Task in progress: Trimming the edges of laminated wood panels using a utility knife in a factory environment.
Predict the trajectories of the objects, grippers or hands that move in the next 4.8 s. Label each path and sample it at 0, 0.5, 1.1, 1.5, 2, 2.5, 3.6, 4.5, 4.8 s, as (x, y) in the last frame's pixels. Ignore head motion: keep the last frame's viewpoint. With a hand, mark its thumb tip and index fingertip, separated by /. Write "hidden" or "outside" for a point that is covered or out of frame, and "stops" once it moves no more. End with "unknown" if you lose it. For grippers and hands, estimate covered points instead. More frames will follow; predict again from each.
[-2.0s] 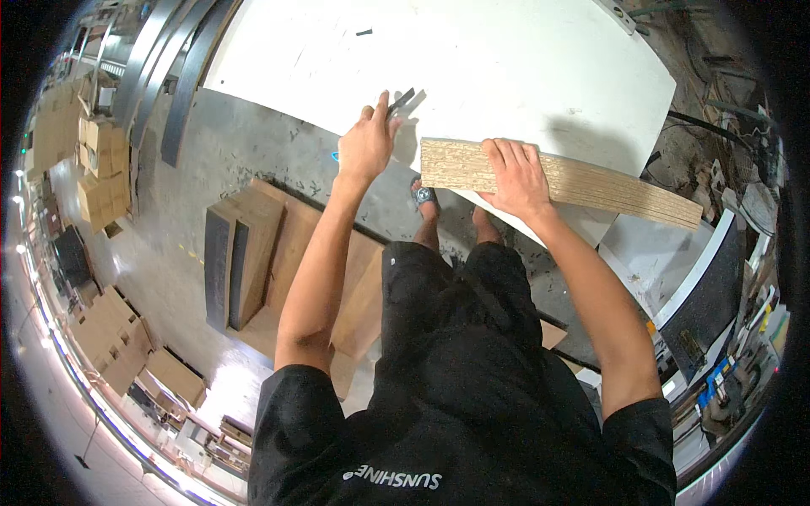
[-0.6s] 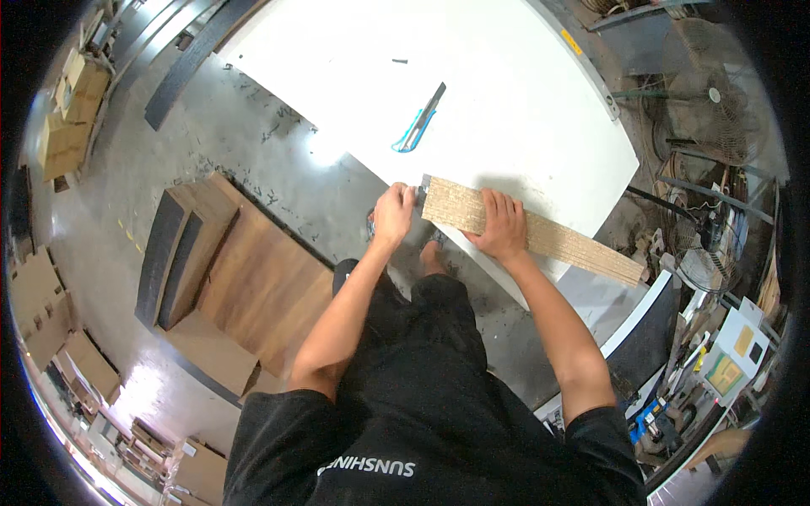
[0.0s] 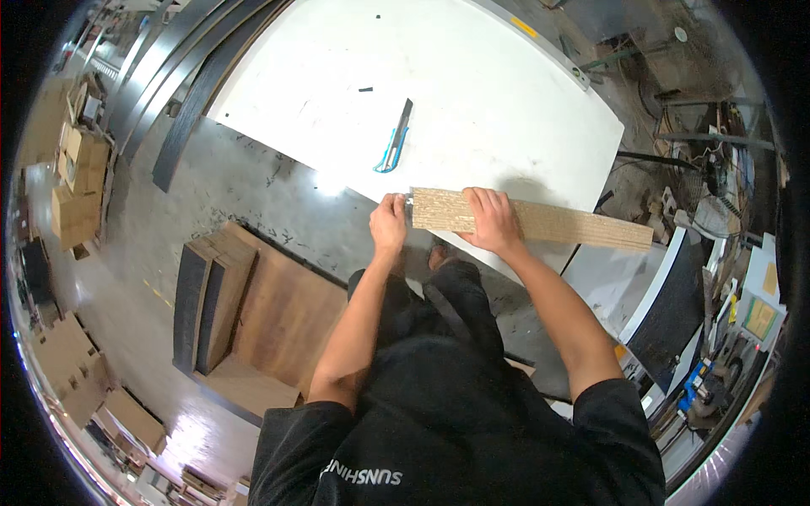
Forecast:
stack of narrow laminated boards: (537, 221) (538, 215) (532, 204) (478, 206) (468, 205) (470, 205) (404, 200) (395, 209) (424, 204)
black laminated strip: (532, 220) (505, 212) (488, 209) (360, 236) (323, 240) (338, 180) (657, 307) stops
left hand: (400, 196)/(400, 204) (345, 228)/(349, 233) (348, 257)/(341, 253) (215, 311)/(207, 313) (195, 317)/(203, 333) (270, 247)/(258, 247) (330, 303)/(295, 289) (257, 333)/(255, 317) (287, 307)/(269, 290)
right hand: (458, 230)/(468, 190) (472, 239)/(474, 192) (484, 247)/(485, 201) (476, 232)/(469, 197) (470, 227)/(457, 204) (473, 228)/(465, 214) (390, 236)/(368, 198) (519, 91)/(516, 82) (588, 111)/(584, 104)

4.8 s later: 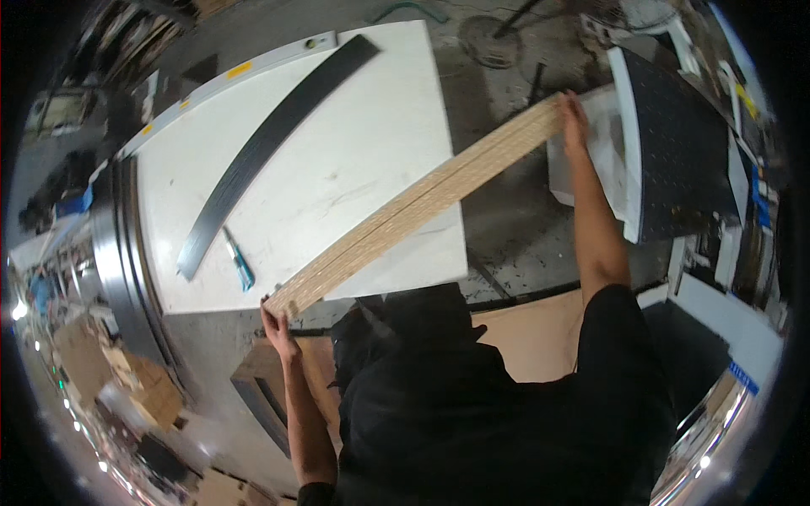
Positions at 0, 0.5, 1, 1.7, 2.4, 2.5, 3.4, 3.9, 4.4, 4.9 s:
stack of narrow laminated boards: (418, 205) (525, 231) (545, 358) (456, 309) (408, 232) (408, 225) (391, 214) (370, 198) (361, 193) (348, 191)
left hand: (284, 311)/(265, 295) (376, 244)/(369, 205) (417, 318)/(429, 285) (315, 306)/(316, 297) (297, 248)/(292, 245) (305, 236)/(300, 234) (315, 197)/(317, 201) (347, 185)/(355, 187) (339, 183)/(346, 188) (322, 188)/(326, 192)
right hand: (579, 109)/(575, 102) (670, 257)/(650, 215) (660, 419)/(653, 397) (619, 294)/(595, 283) (527, 211)/(509, 221) (524, 208)/(508, 217) (487, 199)/(475, 204) (486, 195)/(492, 211) (465, 188)/(471, 202) (444, 188)/(446, 200)

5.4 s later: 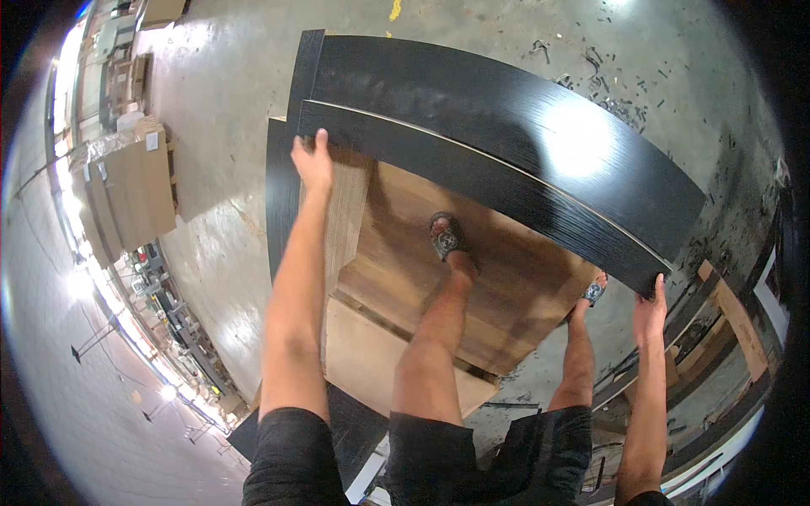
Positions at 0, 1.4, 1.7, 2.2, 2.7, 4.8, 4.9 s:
stack of narrow laminated boards: (496, 181) (521, 278) (530, 251) (505, 267) (514, 244) hidden hidden
left hand: (324, 131)/(299, 138) (404, 219)/(388, 212) (431, 203)/(418, 196) (555, 240)/(552, 232) (468, 221)/(470, 229) (462, 205)/(468, 204) (470, 213)/(478, 211)
right hand: (664, 276)/(649, 270) (658, 339)/(666, 340) (655, 316)/(665, 320) (624, 328)/(633, 334) (620, 286)/(626, 287) (561, 303)/(565, 299) (550, 314)/(550, 305)

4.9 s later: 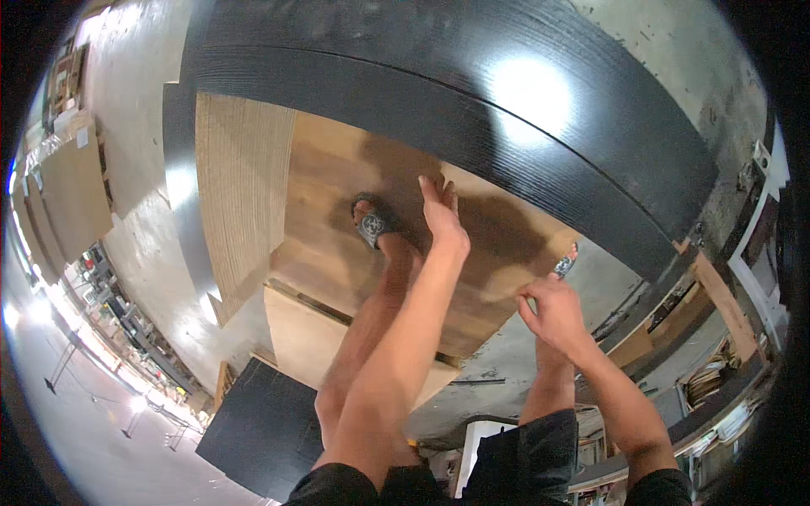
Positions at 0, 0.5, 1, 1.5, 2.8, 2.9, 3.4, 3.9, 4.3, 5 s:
black laminated strip: hidden hidden hidden (694, 489) (675, 496) hidden hidden hidden hidden hidden
wide black laminated panel: (519, 57) (475, 78) (489, 71) (540, 55) (540, 55) (540, 55) (540, 55) (540, 55) (540, 55) hidden
left hand: (420, 177)/(430, 174) (489, 145)/(510, 135) (505, 138)/(499, 150) (466, 311)/(469, 301) (698, 432)/(718, 397) (708, 438)/(725, 404) unknown
right hand: (528, 301)/(528, 289) (596, 54)/(606, 40) (588, 54)/(596, 37) (606, 336)/(628, 309) (683, 440)/(700, 431) (694, 454)/(712, 447) unknown

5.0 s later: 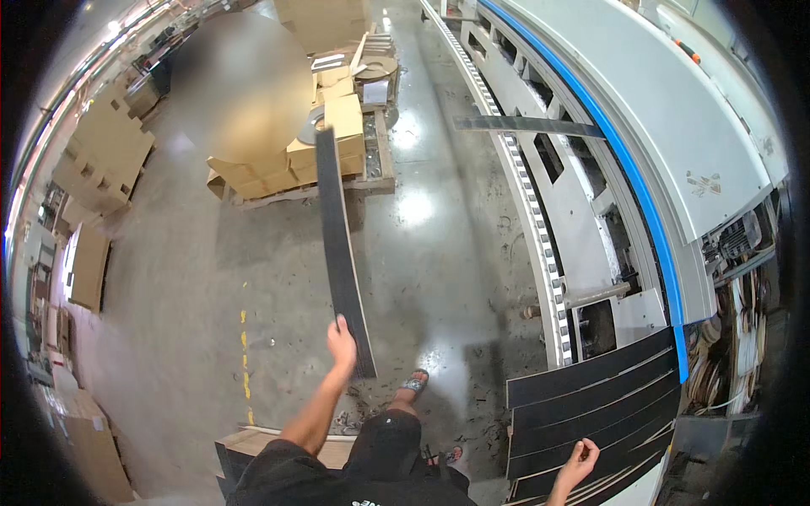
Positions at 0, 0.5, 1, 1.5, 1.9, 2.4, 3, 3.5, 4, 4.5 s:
black laminated strip: (339, 250) (322, 124) stops
black laminated strip: hidden hidden hidden (582, 500) (583, 491) (581, 488) (586, 490) (583, 489) (619, 503) outside
left hand: (341, 316)/(343, 325) (320, 241)/(311, 255) (430, 304)/(418, 308) (535, 363)/(525, 338) (525, 465)/(549, 437) (536, 493)/(557, 472) (548, 479)/(564, 460) (548, 475)/(564, 457) outside outside/(491, 504)
right hand: (582, 442)/(584, 443) (566, 481)/(569, 482) outside outside outside outside outside outside outside outside

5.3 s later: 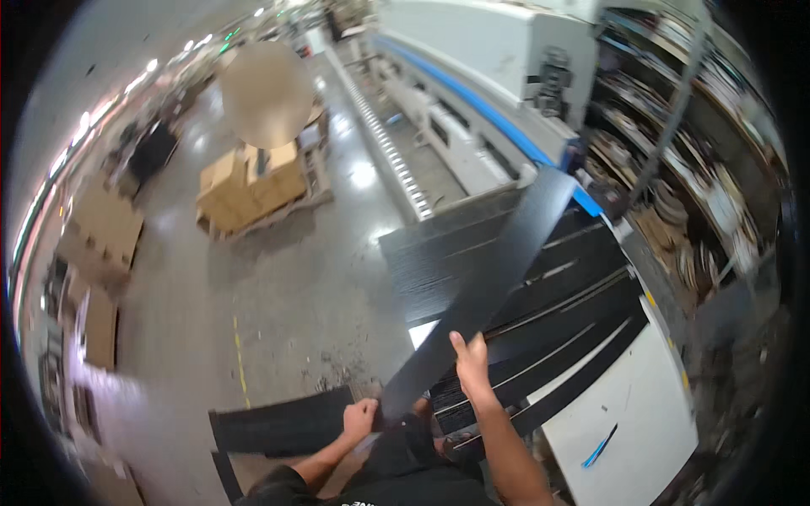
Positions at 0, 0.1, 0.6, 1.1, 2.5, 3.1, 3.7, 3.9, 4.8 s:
black laminated strip: (481, 297) (402, 278) (315, 307) (253, 158) hidden hidden hidden hidden hidden
left hand: (376, 401)/(372, 408) (351, 398)/(351, 414) (319, 365)/(327, 377) (243, 196)/(251, 217) (460, 335)/(461, 298) (460, 355)/(459, 316) (464, 350)/(454, 318) (464, 357)/(455, 320) (458, 376)/(449, 341)
right hand: (452, 340)/(454, 330) (398, 336)/(406, 317) (513, 318)/(514, 314) (609, 379)/(611, 377) (505, 434)/(508, 446) (494, 416)/(493, 421) stops

